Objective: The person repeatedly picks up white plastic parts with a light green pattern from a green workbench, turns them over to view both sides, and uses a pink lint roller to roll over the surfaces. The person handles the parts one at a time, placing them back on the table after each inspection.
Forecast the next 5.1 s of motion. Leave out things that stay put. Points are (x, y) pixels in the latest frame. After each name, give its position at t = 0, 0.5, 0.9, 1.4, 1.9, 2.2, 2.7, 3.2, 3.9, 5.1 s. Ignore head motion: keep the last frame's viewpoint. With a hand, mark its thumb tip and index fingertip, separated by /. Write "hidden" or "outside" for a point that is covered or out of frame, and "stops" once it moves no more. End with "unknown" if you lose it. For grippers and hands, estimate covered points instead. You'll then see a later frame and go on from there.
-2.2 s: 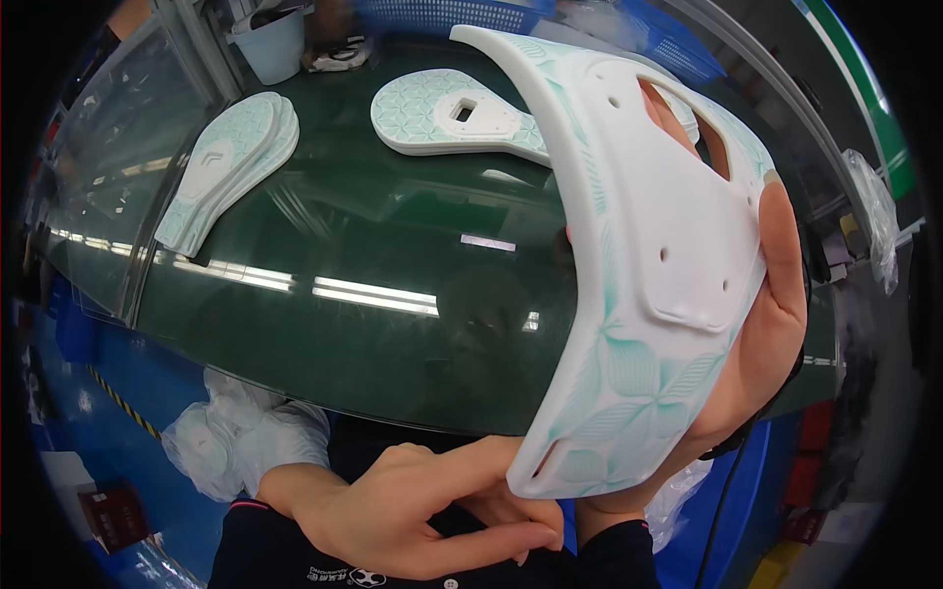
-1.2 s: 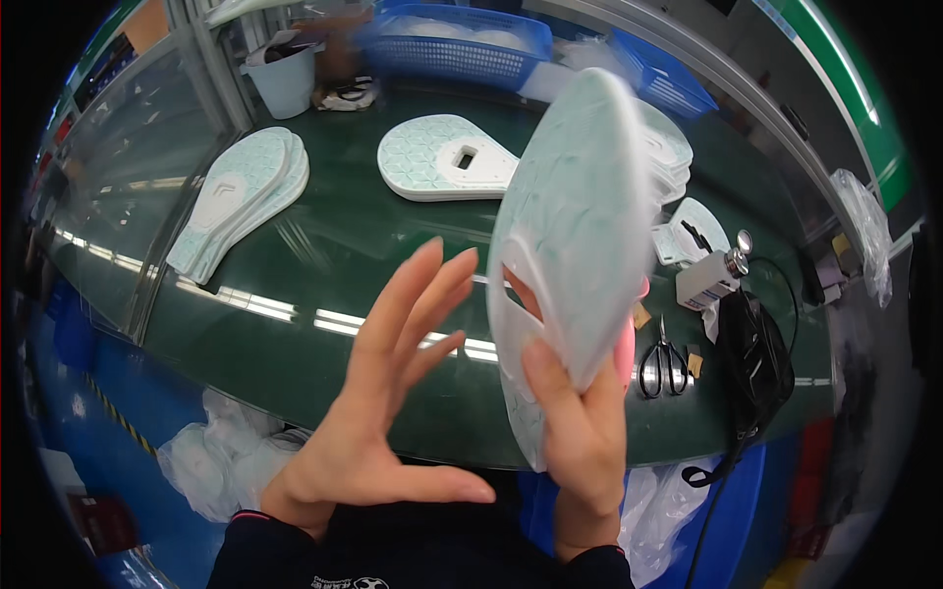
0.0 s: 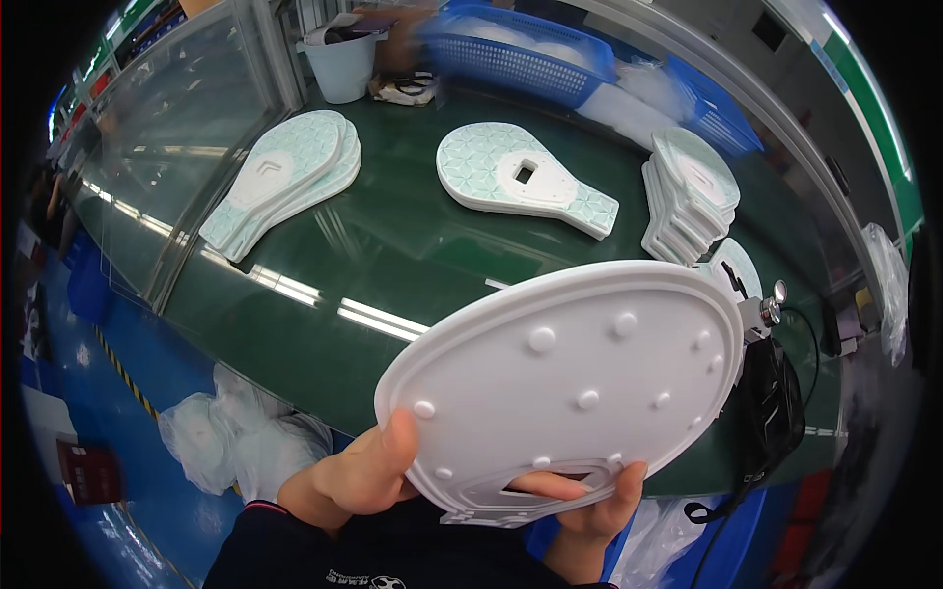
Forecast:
white paddle-shaped part with green pattern: (567, 412) (557, 399) (572, 417) (542, 398) (569, 385) (656, 329) (700, 320) (663, 347) (664, 348) (448, 313)
pink lint roller: (689, 381) (689, 381) (689, 381) (689, 381) (689, 381) (689, 381) hidden hidden hidden (588, 410)
left hand: (389, 416)/(462, 365) (504, 374)/(492, 306) (480, 518)/(512, 409) (346, 374)/(420, 317) (450, 553)/(482, 383) (529, 555)/(561, 419) (546, 587)/(565, 420) (543, 566)/(597, 496) (536, 555)/(563, 425) (439, 336)/(458, 358)
right hand: (631, 470)/(594, 412) (619, 465)/(599, 407) (656, 470)/(624, 411) (588, 483)/(587, 395) (656, 440)/(636, 376) (811, 331)/(743, 243) (831, 301)/(741, 201) (748, 319)/(706, 235) (760, 310)/(710, 217) (602, 454)/(620, 426)

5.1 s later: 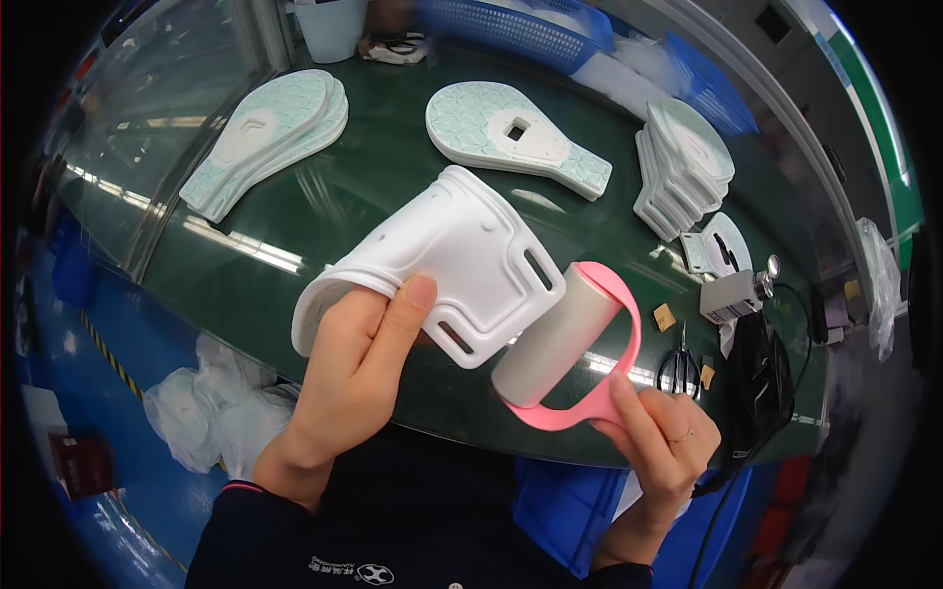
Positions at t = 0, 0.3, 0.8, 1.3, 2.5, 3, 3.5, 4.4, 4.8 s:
white paddle-shaped part with green pattern: (435, 258) (436, 269) (404, 287) (425, 344) (509, 382) (522, 376) (539, 367) (548, 403) (552, 427)
pink lint roller: (586, 365) (567, 394) (661, 279) (621, 272) stops
left hand: (425, 281)/(445, 309) (459, 329)/(466, 345) (414, 373)/(422, 323) (425, 474)/(455, 361) (414, 373)/(461, 385) (460, 410)/(482, 370) (488, 508)/(528, 451) (501, 434)/(502, 422) (480, 464)/(495, 471)
right hand: (596, 419)/(616, 388) (581, 461)/(609, 424) (666, 332)/(685, 298) (638, 299)/(661, 266) (532, 506)/(565, 454) (524, 502)/(558, 453) (641, 321)/(551, 295) (622, 402)/(661, 347) (596, 470)/(647, 397)

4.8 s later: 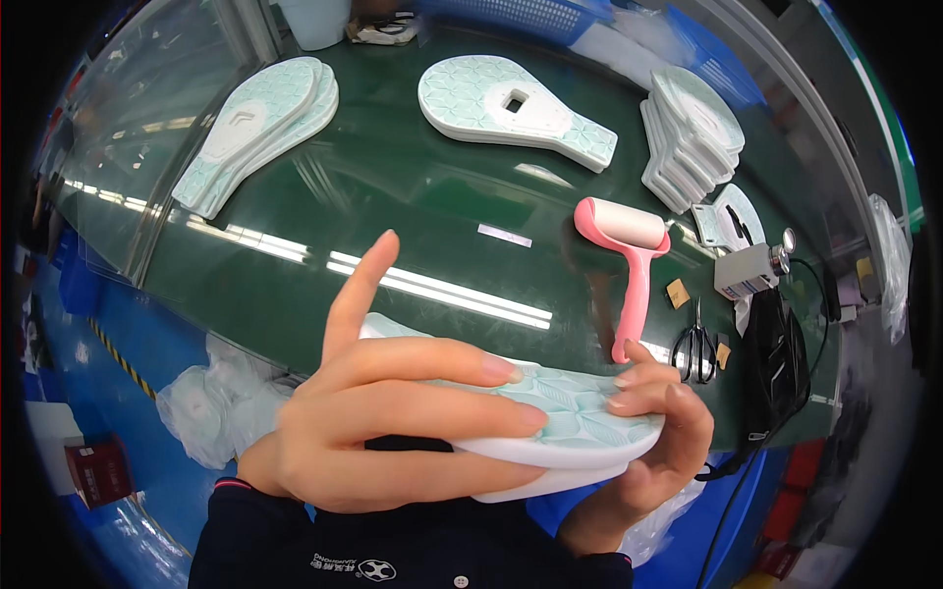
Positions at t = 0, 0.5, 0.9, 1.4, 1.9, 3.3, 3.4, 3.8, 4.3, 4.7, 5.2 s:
white paddle-shaped part with green pattern: (560, 420) (506, 346) (553, 402) (535, 384) (571, 375) (582, 356) (580, 355) (537, 410) (559, 340) (569, 359) (581, 357)
left hand: (480, 461)/(496, 471) (494, 444)/(445, 264) (492, 466)/(502, 354) (493, 456)/(522, 414) (496, 400)/(518, 365) (450, 412)/(451, 370) (449, 412)/(449, 368) (474, 383)/(469, 363) (450, 366)/(465, 347) (509, 490)/(523, 485) (474, 400)/(472, 370)
right hand: (608, 464)/(664, 384) (594, 428)/(652, 389) (630, 412)/(688, 359) (575, 387)/(600, 341) (595, 442)/(699, 364) (618, 443)/(703, 323) (614, 446)/(704, 322) (569, 484)/(690, 360) (582, 409)/(620, 312) (655, 360)/(638, 279) (614, 432)/(654, 298)

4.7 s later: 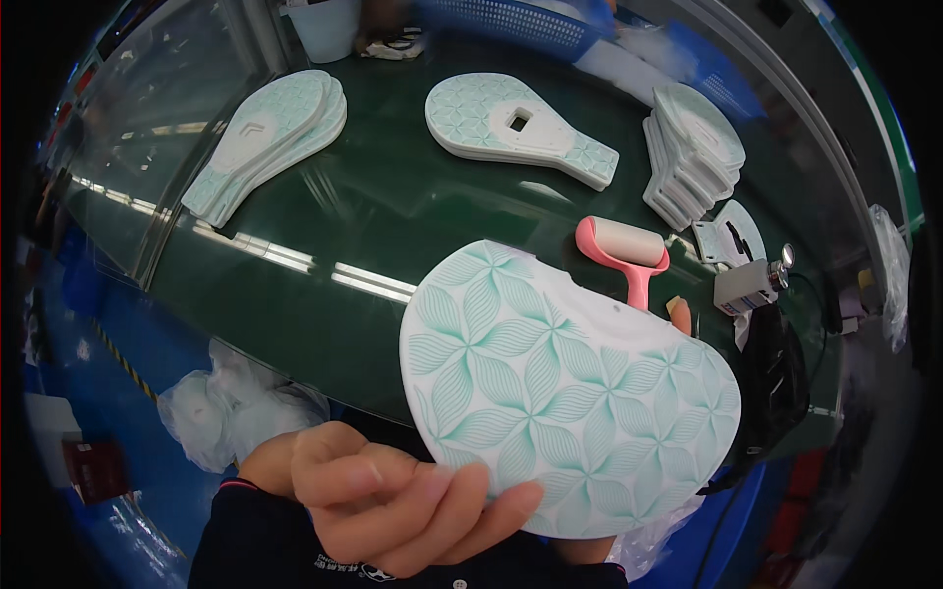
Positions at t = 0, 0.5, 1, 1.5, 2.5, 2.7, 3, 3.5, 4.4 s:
white paddle-shaped part with green pattern: (567, 375) (579, 374) (604, 397) (558, 410) (562, 386) (580, 362) (561, 381) (591, 395) (553, 390)
left hand: (506, 499)/(520, 495) (475, 413)/(474, 384) (472, 422)/(450, 386) (464, 372)/(470, 346) (560, 487)/(555, 410) (586, 481)/(574, 423) (568, 445)/(579, 442) (494, 389)/(467, 296) (521, 459)/(532, 410)
right hand: (650, 378)/(637, 299) (608, 446)/(652, 318) (613, 447)/(736, 362) (547, 461)/(702, 363) (557, 435)/(588, 391) (573, 417)/(586, 391) (573, 424)/(598, 403) (591, 422)/(670, 382) (573, 434)/(735, 354)

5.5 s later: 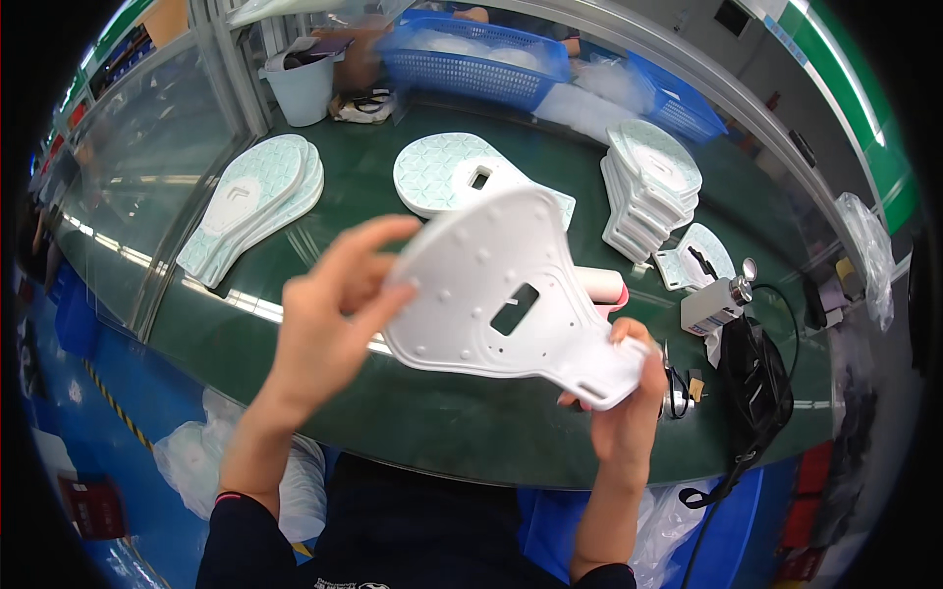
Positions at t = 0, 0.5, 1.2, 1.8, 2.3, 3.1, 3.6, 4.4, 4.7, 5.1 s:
white paddle-shaped part with green pattern: (508, 302) (481, 180) stops
white paddle-shaped part with green pattern: (237, 196) (237, 196) (237, 196) (282, 208) (496, 372) (553, 396) (553, 389) (523, 388) (507, 371) (511, 367)
left hand: (409, 293)/(406, 228) (408, 152)/(377, 135) (338, 178)/(314, 141) (234, 160)/(239, 149) (452, 441)/(463, 379) (419, 450)/(434, 416) (409, 448)/(431, 419) (364, 438)/(387, 415) (320, 422)/(347, 385) (312, 410)/(344, 377)
right hand: (650, 348)/(611, 327) (576, 203)/(597, 186) (556, 241)/(574, 199) (451, 467)/(440, 405) (500, 477)/(505, 393) (584, 473)/(721, 416) (651, 453)/(692, 412) (672, 447)/(664, 389) (660, 449)/(654, 375) (677, 442)/(645, 370)

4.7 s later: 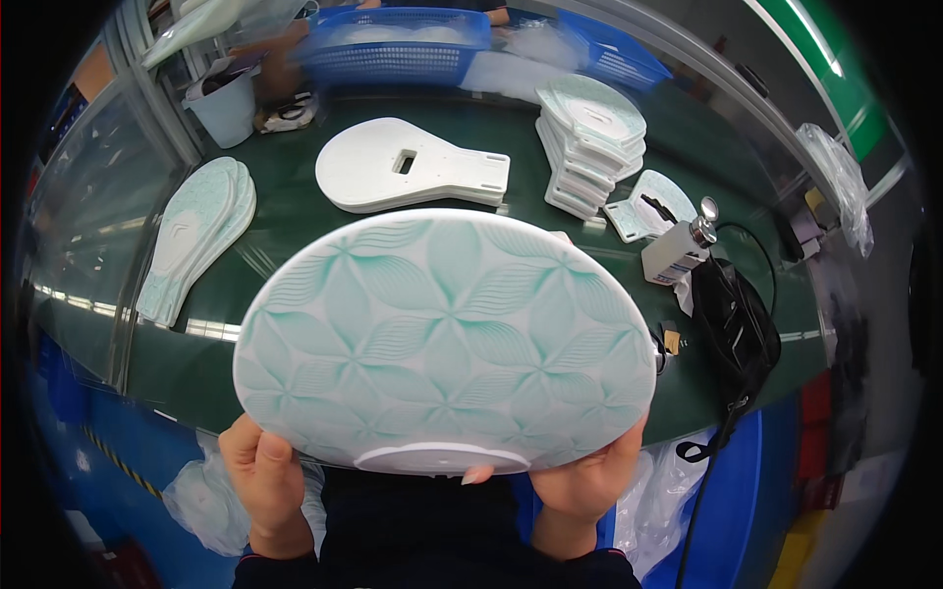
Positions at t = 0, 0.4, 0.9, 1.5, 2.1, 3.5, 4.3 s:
white paddle-shaped part with green pattern: (442, 361) (444, 356) (501, 315) (527, 269) (527, 280) (429, 397) (409, 389)
left hand: (266, 441)/(291, 399) (256, 430)/(286, 392) (397, 496)/(424, 401) (365, 562)/(390, 440) (473, 547)/(478, 454) (205, 398)/(321, 315) (202, 414)/(262, 330)
right hand: (626, 422)/(607, 342) (645, 413)/(594, 339) (732, 304)/(570, 221) (744, 204)/(564, 127) (664, 208)/(569, 133) (521, 446)/(490, 376) (509, 478)/(477, 392)

